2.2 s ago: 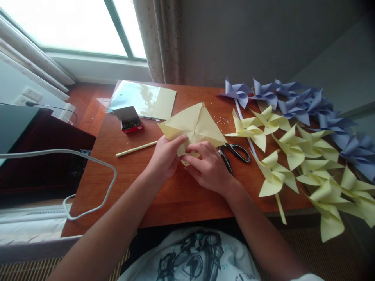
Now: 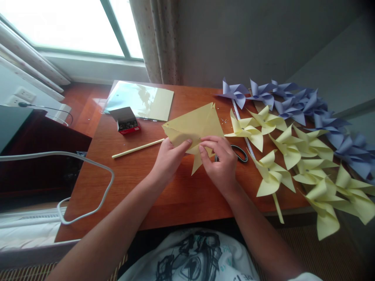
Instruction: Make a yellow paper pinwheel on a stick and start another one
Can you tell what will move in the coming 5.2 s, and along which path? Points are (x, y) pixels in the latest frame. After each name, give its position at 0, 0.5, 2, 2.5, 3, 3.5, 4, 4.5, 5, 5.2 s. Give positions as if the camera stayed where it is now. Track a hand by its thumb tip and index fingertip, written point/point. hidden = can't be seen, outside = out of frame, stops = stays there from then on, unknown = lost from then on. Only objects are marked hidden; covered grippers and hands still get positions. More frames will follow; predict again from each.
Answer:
yellow paper pinwheel: (196, 134) (199, 137) (200, 139) (199, 139) (198, 139) (202, 137) (199, 137) (191, 138) (188, 135) (187, 135)
left hand: (197, 139)/(195, 133) (209, 148)/(204, 136) (202, 146)/(204, 139) (202, 145)/(203, 140) (202, 144)/(201, 141) (212, 153)/(206, 136) (206, 146)/(199, 137) (194, 137)/(190, 130) (189, 136)/(188, 126) (189, 135)/(187, 127)
right hand: (203, 147)/(199, 147) (208, 143)/(204, 144) (208, 143)/(204, 145) (207, 143)/(205, 146) (208, 143)/(206, 145) (211, 142)/(212, 145) (206, 145)/(207, 148) (210, 150)/(201, 149) (212, 151)/(207, 146) (212, 154)/(206, 149)

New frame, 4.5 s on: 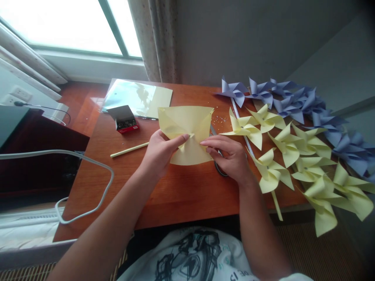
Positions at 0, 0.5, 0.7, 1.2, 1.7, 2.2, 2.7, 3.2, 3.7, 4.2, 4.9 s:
yellow paper pinwheel: (190, 137) (187, 133) (186, 133) (190, 136) (196, 139) stops
left hand: (193, 135)/(189, 128) (188, 134)/(187, 124) (188, 134)/(186, 125) (193, 138)/(188, 129) (203, 145)/(196, 137) (203, 145)/(197, 138) (204, 146)/(199, 138) (205, 145)/(199, 138) (203, 147)/(197, 139) (202, 144)/(198, 137) (200, 144)/(196, 136)
right hand: (209, 148)/(201, 147) (211, 149)/(207, 145) (211, 152)/(206, 148) (204, 157)/(202, 158) (204, 147)/(202, 149) (203, 146)/(203, 150) (205, 145)/(204, 149) (204, 146)/(202, 149) (206, 145)/(204, 145) (228, 133)/(229, 129) (218, 144)/(213, 142)

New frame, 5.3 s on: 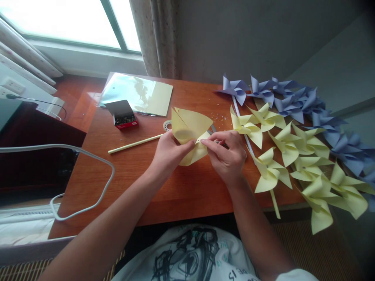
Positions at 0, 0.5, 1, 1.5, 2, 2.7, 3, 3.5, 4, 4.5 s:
yellow paper pinwheel: (195, 137) (194, 137) (195, 137) (196, 138) (202, 146) (207, 151) (207, 150) (203, 150) (200, 145) (199, 143)
left hand: (204, 142)/(199, 133) (204, 141)/(199, 133) (203, 139)/(199, 132) (202, 141)/(197, 134) (201, 150)/(200, 145) (201, 155)/(201, 155) (201, 155)/(202, 153) (201, 154)/(201, 152) (204, 148)/(200, 142) (205, 147)/(200, 140)
right hand: (208, 144)/(199, 142) (209, 145)/(198, 143) (209, 144)/(199, 142) (212, 149)/(198, 145) (220, 140)/(213, 133) (214, 139)/(217, 122) (217, 138)/(218, 123) (215, 142)/(207, 144) (213, 142)/(204, 144) (208, 144)/(205, 139)

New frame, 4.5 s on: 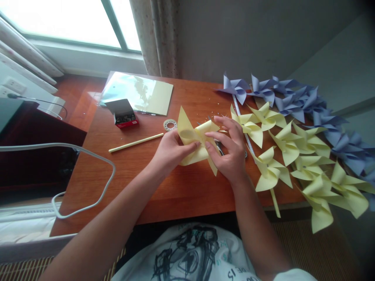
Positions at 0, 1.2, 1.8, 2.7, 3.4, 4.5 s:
yellow paper pinwheel: (199, 142) (206, 150) (202, 144) stops
left hand: (205, 146)/(200, 139) (197, 151)/(201, 149) (198, 146)/(197, 143) (207, 148)/(201, 142) (204, 143)/(199, 138) (206, 145)/(199, 141)
right hand: (208, 142)/(205, 138) (219, 135)/(214, 128) (207, 144)/(208, 140) (206, 143)/(205, 138) (223, 134)/(220, 132) (205, 143)/(214, 152)

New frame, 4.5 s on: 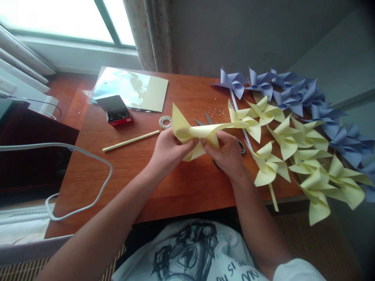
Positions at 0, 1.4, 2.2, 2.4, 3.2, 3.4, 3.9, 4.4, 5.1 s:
yellow paper pinwheel: (197, 138) (201, 142) (204, 146) (202, 144) (194, 134) (190, 132) (191, 132) (193, 132) (194, 133)
small metal thumbtack: hidden hidden hidden hidden hidden (218, 126) (199, 136) (198, 135) (196, 135)
left hand: (202, 141)/(195, 138) (204, 145)/(206, 136) (206, 151)/(211, 139) (205, 147)/(209, 138) (197, 139)/(196, 129) (192, 134)/(188, 126) (194, 137)/(187, 128) (196, 137)/(190, 132) (198, 137)/(191, 134)
right hand: (201, 140)/(211, 149) (208, 145)/(202, 140) (207, 146)/(207, 147) (207, 146)/(205, 145) (207, 138)/(208, 133) (219, 127)/(220, 126) (202, 137)/(200, 138) stops

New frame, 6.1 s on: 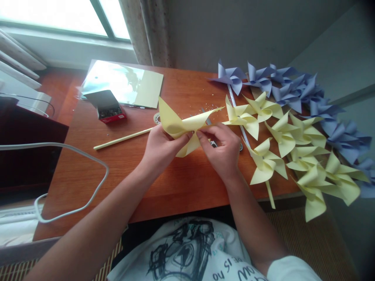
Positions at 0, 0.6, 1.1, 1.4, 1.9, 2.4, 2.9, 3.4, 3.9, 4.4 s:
yellow paper pinwheel: (191, 129) (195, 134) (196, 136) (201, 133) (207, 128) (201, 134) (197, 137) (195, 134) (206, 129) (212, 131)
small metal thumbtack: (195, 131) (195, 134) (196, 136) (200, 133) (207, 128) (201, 134) (197, 138) hidden hidden hidden
left hand: (197, 136)/(190, 131) (197, 138)/(197, 127) (198, 140)/(199, 131) (186, 123)/(189, 125) (189, 127)/(195, 125) (198, 143)/(200, 134) (199, 140)/(199, 131) (197, 137)/(191, 138) (185, 139)/(190, 132) (150, 129)/(148, 132)
right hand: (201, 132)/(199, 134) (199, 141)/(198, 135) (195, 143)/(198, 142) (200, 135)/(201, 138) (206, 129)/(206, 131) (203, 138)/(202, 141) (197, 142)/(199, 142) (194, 145)/(198, 137) (210, 130)/(212, 127) (217, 130)/(217, 126)

